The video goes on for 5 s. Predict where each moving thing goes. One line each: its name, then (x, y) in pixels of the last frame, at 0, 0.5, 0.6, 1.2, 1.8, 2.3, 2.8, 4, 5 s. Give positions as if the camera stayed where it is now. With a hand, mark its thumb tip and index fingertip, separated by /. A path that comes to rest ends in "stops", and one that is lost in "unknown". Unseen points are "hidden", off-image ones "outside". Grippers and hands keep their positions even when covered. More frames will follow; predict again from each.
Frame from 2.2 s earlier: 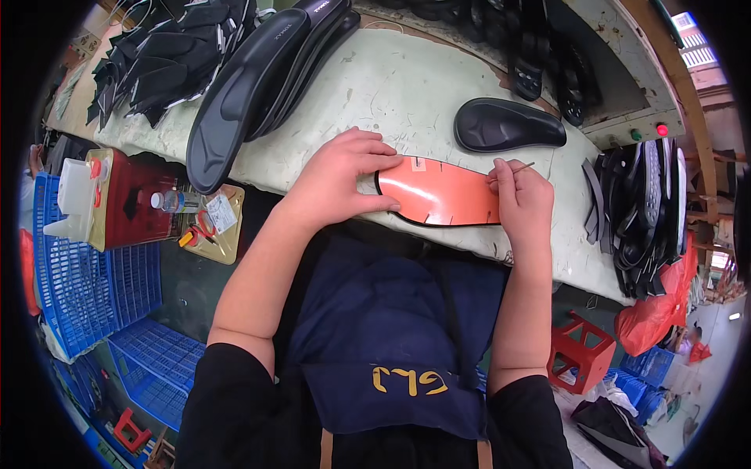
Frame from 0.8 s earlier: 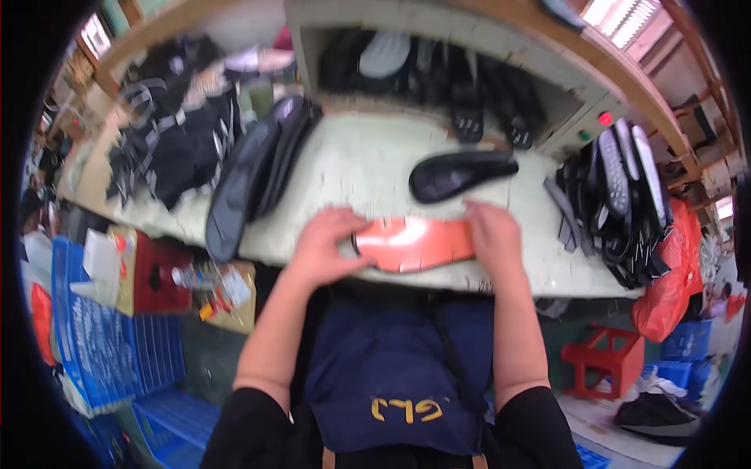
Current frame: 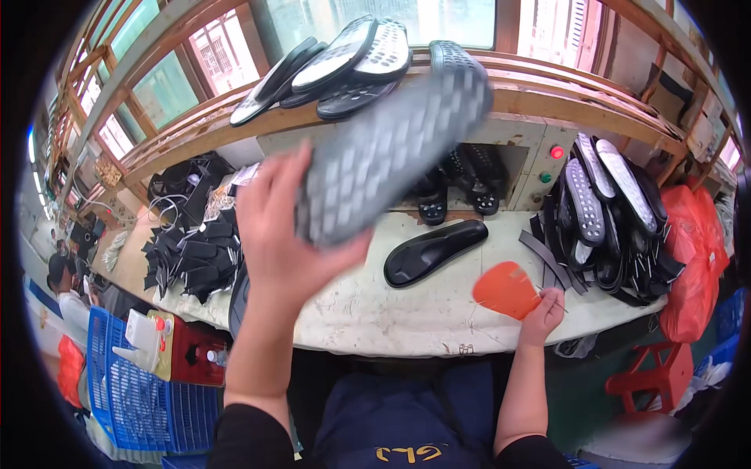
orange sole template: (508, 291) (524, 289) (532, 283) (554, 319) (411, 320) (401, 324) (403, 323) hidden (406, 320)
black sole with gray studded underside: (391, 156) (481, 67) stops
black sole with white studded underside: (434, 251) (434, 251) (437, 248) (412, 310) (406, 332) (405, 323) (409, 324) hidden (417, 319)
left hand: (354, 223)/(309, 148) (426, 262)/(407, 216) (410, 285)/(395, 246) (359, 293)/(365, 299) (374, 348)/(363, 300) (374, 338)/(365, 305) (373, 342)/(363, 312) unknown
right hand: (551, 291)/(541, 298) (553, 282)/(541, 291) (560, 280)/(547, 287) (562, 300)/(552, 306) (458, 300)/(460, 302) (443, 285)/(446, 284) (444, 284)/(448, 284) (372, 287)/(381, 295) (407, 336)/(412, 338)

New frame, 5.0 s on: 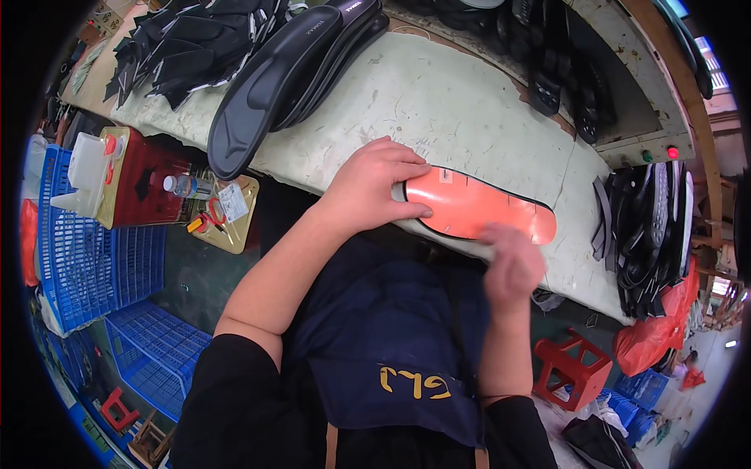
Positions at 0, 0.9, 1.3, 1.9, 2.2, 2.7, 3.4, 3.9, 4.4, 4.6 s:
orange sole template: (479, 208) (478, 208) (480, 208) (470, 200) (476, 199) (569, 220) (567, 215) (578, 212) (576, 204) (573, 203)
black sole with white studded underside: (476, 208) (476, 208) (478, 208) (466, 209) (473, 215) (511, 96) hidden hidden hidden hidden
black sole with dark studded underside: (265, 88) (265, 88) (265, 88) (265, 88) (265, 88) (265, 88) (265, 88) (265, 88) (253, 62) (302, 21)
left hand: (422, 213)/(423, 172) (421, 212)/(423, 170) (421, 211)/(422, 170) (425, 214)/(425, 159) (432, 239)/(449, 151) (432, 161)/(458, 31) (460, 90)/(467, 30) (298, 114)/(283, 28) (293, 101)/(292, 17) (284, 88)/(276, 15)
right hand: (482, 233)/(483, 236) (542, 214)/(532, 214) (516, 242)/(511, 242) (536, 186)/(530, 183) (529, 186)/(527, 181) (590, 237)/(577, 231) (596, 238)/(579, 235) stops

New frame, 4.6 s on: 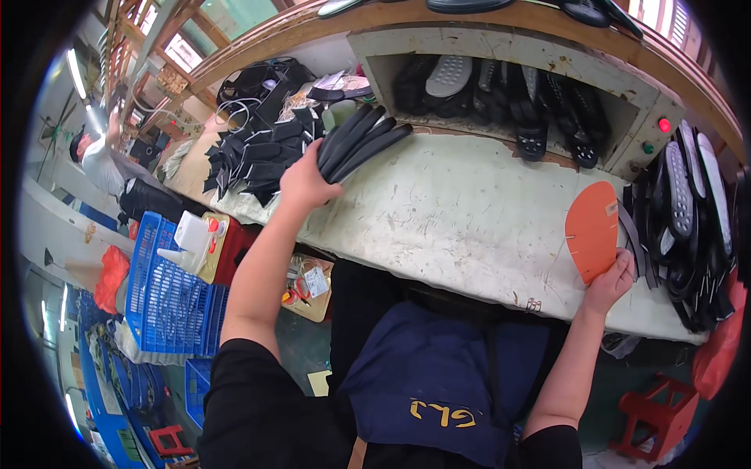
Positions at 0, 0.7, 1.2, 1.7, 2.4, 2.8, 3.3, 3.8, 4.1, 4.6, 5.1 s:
orange sole template: (593, 231) (608, 240) (597, 235) (602, 265) (475, 263) stops
thin marking pen: hidden hidden hidden (637, 297) hidden hidden (522, 243) (479, 256) (496, 240) (476, 217) (481, 258)
black sole with white studded underside: hidden (502, 200) (530, 190) (504, 252) (470, 266) stops
black sole with dark studded underside: (337, 143) (428, 176) (427, 153) stops
left hand: (335, 192)/(320, 140) (451, 176)/(467, 135) (488, 213)/(508, 162) (456, 275)/(472, 217) (440, 287)/(440, 232) (439, 283)/(442, 239) (438, 283)/(441, 240) (437, 280)/(441, 239) stops
right hand: (627, 253)/(610, 257) (633, 258)/(615, 259) (631, 257)/(613, 259) (632, 273)/(617, 276) (523, 235)/(532, 245) (522, 232)/(531, 242) (506, 225)/(497, 209) (468, 243)/(460, 232) (475, 233)/(469, 229) (457, 222)/(459, 236) (466, 234)/(468, 241)

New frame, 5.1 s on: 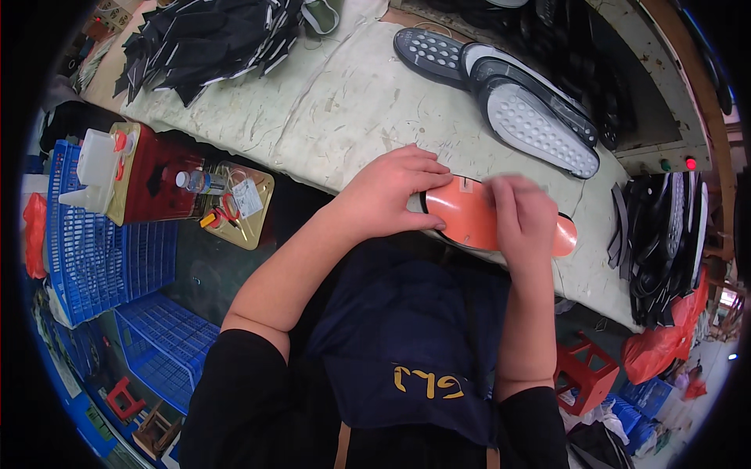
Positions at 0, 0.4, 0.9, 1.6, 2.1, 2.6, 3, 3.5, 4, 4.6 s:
orange sole template: (490, 218) (498, 217) (501, 217) (486, 216) (489, 217) (493, 218) (515, 193) (601, 229) (611, 236) (598, 231)
thin marking pen: (502, 217) (500, 261) hidden hidden (547, 276) hidden hidden hidden hidden (621, 283)
black sole with white studded underside: (540, 129) (540, 129) (540, 129) (540, 129) (540, 129) (540, 129) (540, 129) (540, 129) (540, 129) (535, 197)
right hand: (495, 185)/(489, 191) (473, 245)/(475, 246) (511, 239)/(513, 239) (546, 197)/(542, 201) (529, 253)/(529, 253) (565, 208)/(561, 203) (580, 197)/(579, 197) (618, 256)/(609, 251) (619, 256)/(610, 249) (620, 266)/(609, 262)

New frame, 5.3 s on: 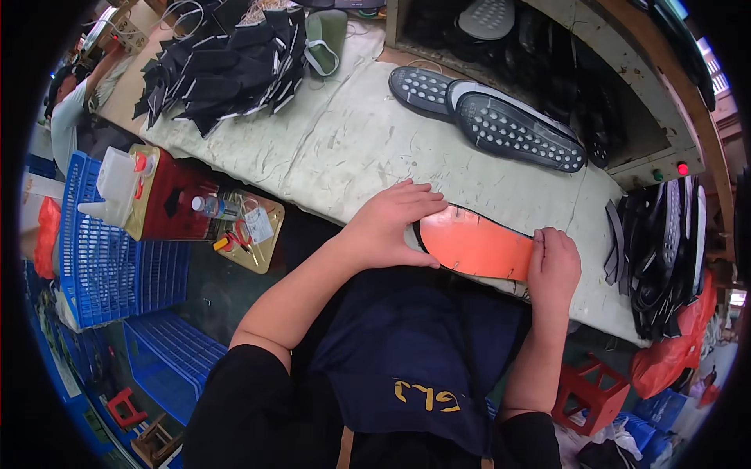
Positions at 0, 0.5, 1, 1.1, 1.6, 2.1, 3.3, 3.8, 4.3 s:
thin marking pen: hidden hidden hidden hidden hidden (530, 218) (495, 274) (475, 284) (553, 233)
left hand: (432, 265)/(445, 201) (430, 259)/(441, 203) (428, 257)/(440, 206) (429, 256)/(441, 205) (425, 254)/(441, 205) stops
right hand: (539, 235)/(542, 243) (562, 225)/(554, 210) (470, 216)/(473, 206) (472, 218)/(475, 207) (470, 218)/(475, 207) (505, 196)/(497, 192) (471, 260)/(465, 262) (453, 271)/(461, 269) (539, 222)/(525, 233)

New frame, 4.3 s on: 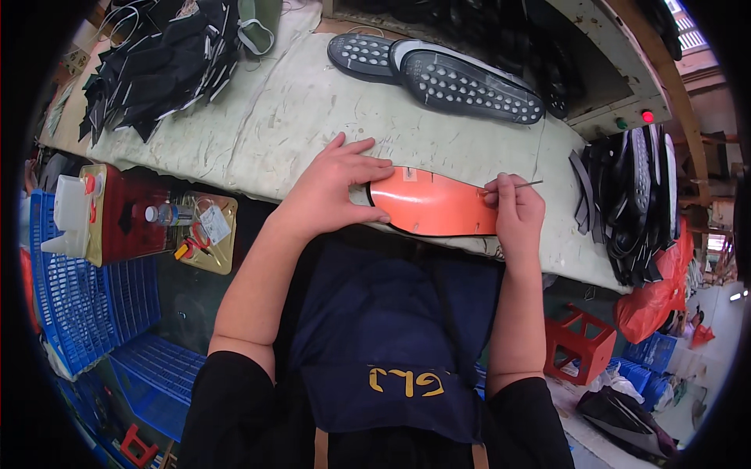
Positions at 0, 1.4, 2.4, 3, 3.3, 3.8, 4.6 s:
orange sole template: hidden (448, 199) (529, 178) (536, 176) (555, 186) (454, 201) (434, 206)
thin marking pen: (519, 185) hidden (580, 236) (581, 230) hidden hidden hidden
black sole with dark studded underside: (472, 88) (472, 88) (472, 88) (455, 90) (453, 165) (434, 205) (432, 210)
right hand: (502, 175)/(489, 188) (523, 187)/(518, 180) (574, 211)/(561, 215) (577, 212)/(562, 212) (586, 225)/(574, 224) (519, 194)/(520, 200) (501, 196)/(503, 199)

